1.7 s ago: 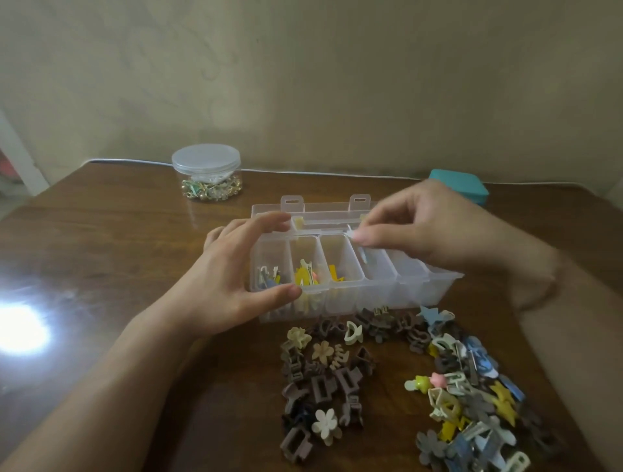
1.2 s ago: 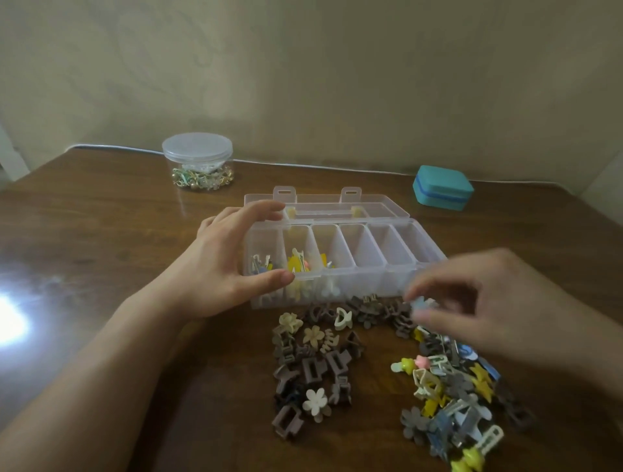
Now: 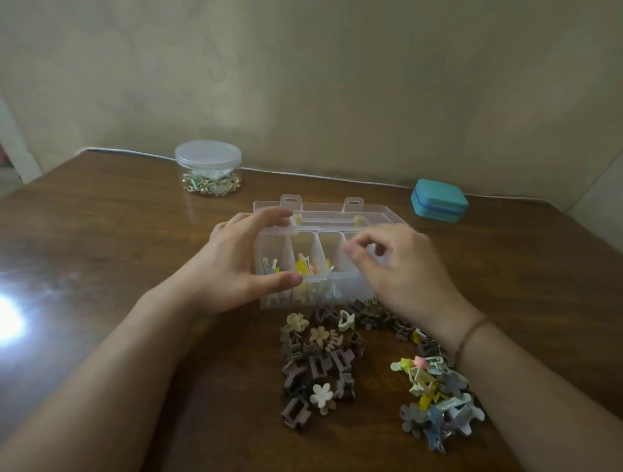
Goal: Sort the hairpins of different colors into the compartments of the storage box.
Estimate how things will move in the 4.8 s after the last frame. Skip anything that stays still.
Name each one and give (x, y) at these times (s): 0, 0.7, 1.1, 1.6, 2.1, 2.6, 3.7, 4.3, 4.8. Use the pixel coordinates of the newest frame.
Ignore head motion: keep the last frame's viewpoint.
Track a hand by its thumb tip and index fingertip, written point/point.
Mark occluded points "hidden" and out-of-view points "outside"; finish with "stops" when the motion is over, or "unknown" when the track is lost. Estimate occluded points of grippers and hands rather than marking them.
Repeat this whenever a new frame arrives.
translucent blue hair clip: (435, 428) (435, 428) (408, 440) (333, 267) (330, 267) (330, 267) (330, 267) hidden hidden
grey star hair clip: (465, 414) (465, 414) (465, 414) (465, 414) (465, 414) (426, 423) (341, 236) hidden hidden
small pale green hair clip: hidden hidden hidden hidden hidden hidden (437, 382) (437, 382) (433, 358)
pale green alligator clip: hidden hidden hidden (440, 410) (440, 410) (412, 422) (421, 431) stops
right hand: (345, 242)/(346, 254) (431, 436)/(419, 410) (416, 435)/(422, 434) (339, 266)/(341, 265) (465, 418)/(461, 401) (438, 416)/(430, 415) (338, 236)/(346, 223) (445, 375)/(438, 369) (428, 359)/(418, 355)

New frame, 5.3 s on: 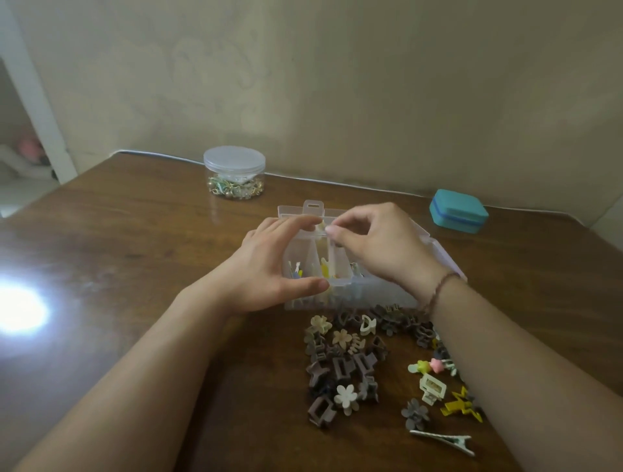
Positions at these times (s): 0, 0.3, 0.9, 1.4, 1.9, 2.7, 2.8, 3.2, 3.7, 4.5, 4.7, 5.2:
light blue decorated hair clip: (483, 356) (483, 356) (473, 358) (456, 276) (297, 270) (297, 270) (297, 270) (297, 270) (297, 270) hidden hidden hidden
grey and white hair clip: hidden hidden hidden hidden hidden (443, 326) (443, 326) (433, 317) (362, 266) (297, 269) stops
blue star hair clip: (437, 317) (437, 317) (437, 317) (437, 317) (437, 317) (437, 317) (437, 317) hidden hidden (432, 315) (435, 315) (341, 250)
left hand: (330, 279)/(323, 219) (329, 279)/(323, 217) (330, 281)/(325, 221) (330, 284)/(321, 214) (325, 289)/(313, 195) (326, 287)/(319, 202) (326, 286)/(319, 202) (327, 286)/(319, 204) (328, 287)/(317, 195) stops
right hand: (326, 226)/(325, 227) (440, 247)/(436, 239) (475, 378)/(465, 362) (454, 264)/(447, 250) (351, 214)/(345, 207) (432, 332)/(417, 297) (436, 334)/(422, 297) (437, 330)/(428, 311) (370, 276)/(366, 262) (426, 316)/(424, 302) (422, 320)/(424, 310) (345, 243)/(339, 229)

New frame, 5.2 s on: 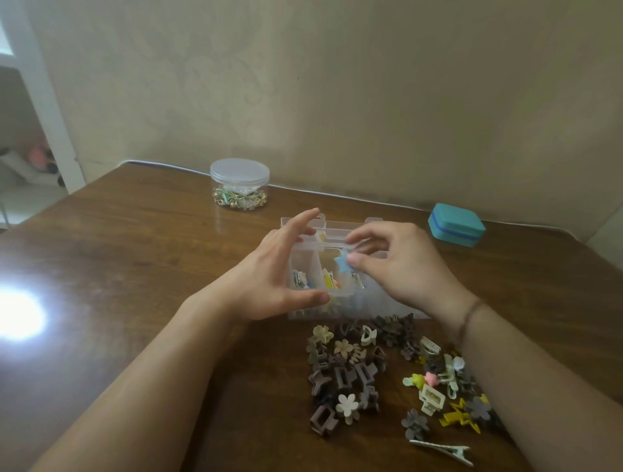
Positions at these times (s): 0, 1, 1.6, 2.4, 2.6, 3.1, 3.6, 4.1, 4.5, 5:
blue star hair clip: (344, 262) (331, 280) stops
small grey-blue hair clip: hidden (474, 360) (474, 360) (474, 360) (474, 360) (473, 363) (459, 333) (360, 280) stops
long pale green hair clip: (450, 376) (450, 376) (450, 376) (450, 376) (450, 376) (450, 376) (450, 376) (450, 376) (450, 376) (458, 353)
left hand: (329, 296)/(319, 209) (330, 294)/(335, 254) (331, 295)/(330, 236) stops
right hand: (347, 255)/(342, 241) (489, 379)/(490, 367) (497, 388)/(484, 373) (425, 261)/(422, 252) (455, 329)/(446, 321) (476, 370)/(454, 364) (467, 337)/(455, 330) (376, 256)/(371, 255) (424, 332)/(414, 333) (450, 358)/(453, 352)

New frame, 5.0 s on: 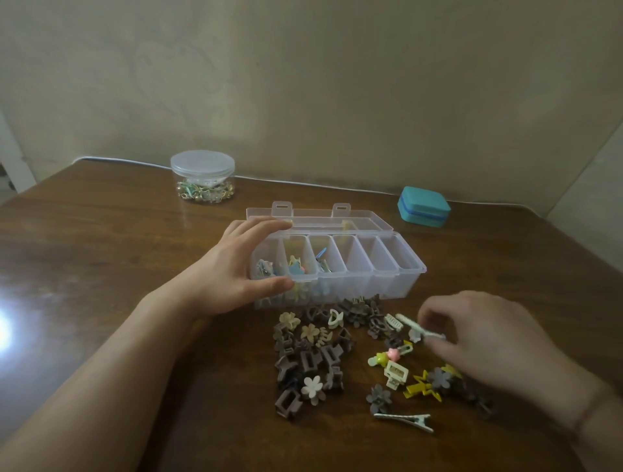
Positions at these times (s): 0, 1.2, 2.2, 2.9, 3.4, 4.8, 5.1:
long pale green hair clip: (419, 328) (296, 265) stops
hair clip with yellow and pink beads: (387, 357) (391, 362) (359, 300) (263, 267) stops
pale green alligator clip: (405, 419) (405, 419) (405, 419) (394, 416) (328, 271) hidden hidden
yellow open star hair clip: (422, 387) (422, 387) (422, 387) (422, 387) (422, 387) (316, 229) (260, 256)
left hand: (294, 280)/(291, 221) (294, 279)/(290, 218) (289, 278)/(281, 205) stops
right hand: (412, 333)/(414, 327) (389, 355)/(372, 346) (341, 275)/(339, 281) (394, 429)/(395, 399) (328, 281)/(332, 276) (313, 233)/(318, 235) (286, 216)/(291, 220)

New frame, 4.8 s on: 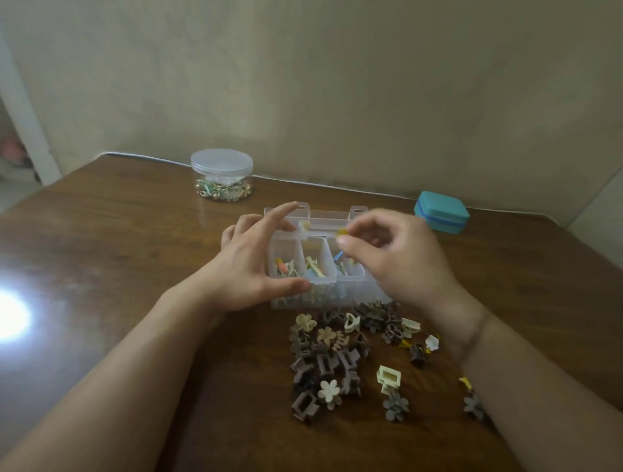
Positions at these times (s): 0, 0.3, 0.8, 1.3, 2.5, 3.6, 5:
yellow open star hair clip: (343, 233) (288, 261) stops
small yellow hair clip: (405, 344) (405, 344) (405, 344) (411, 354) (291, 269) hidden hidden
small dark yellow hair clip: (440, 334) (440, 334) (440, 334) (440, 334) (440, 334) (362, 243) (318, 275)
yellow double star hair clip: (466, 382) (466, 382) (466, 382) (466, 382) (466, 382) (466, 382) (448, 318)
left hand: (309, 280)/(298, 202) (309, 281)/(299, 205) (309, 281)/(306, 221) (301, 259)/(299, 235) (317, 286)/(311, 222) stops
right hand: (335, 236)/(340, 238) (306, 217)/(311, 221) (430, 357)/(417, 340) (408, 356)/(411, 356) (438, 258)/(431, 252) (345, 223)/(346, 227) (447, 330)/(436, 313)

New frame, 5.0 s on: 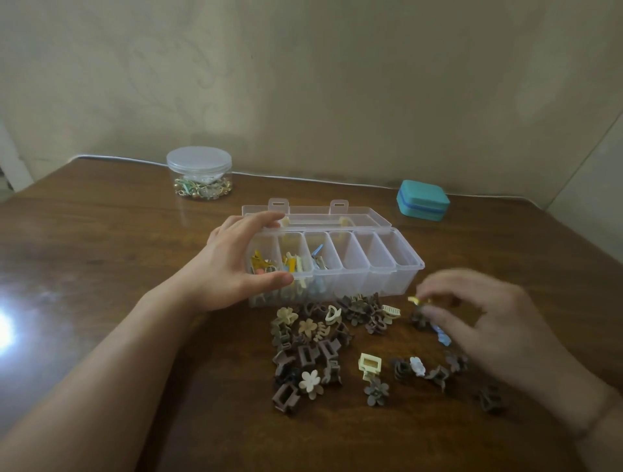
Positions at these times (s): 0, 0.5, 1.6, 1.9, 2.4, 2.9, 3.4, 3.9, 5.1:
clear compartment storage box: (332, 260) (332, 260) (312, 267) (312, 265) (318, 265) stops
yellow double star hair clip: (415, 301) (306, 263) stops
light blue beaded hair clip: (442, 335) (442, 335) (442, 335) (442, 335) (387, 290) (333, 245) (310, 258) stops
left hand: (292, 274)/(286, 213) (292, 273)/(285, 211) (262, 276)/(272, 215) (268, 262)/(275, 216) (268, 259)/(275, 215) (287, 260)/(286, 209) (284, 257)/(285, 210) (284, 257)/(285, 210) (249, 214)/(275, 202)
right hand: (423, 313)/(412, 298) (363, 249)/(346, 248) (403, 377)/(389, 345) (439, 324)/(433, 299) (429, 330)/(427, 324) (334, 230)/(324, 223) (382, 311)/(382, 309) (392, 367)/(385, 331) (297, 221)/(288, 216)

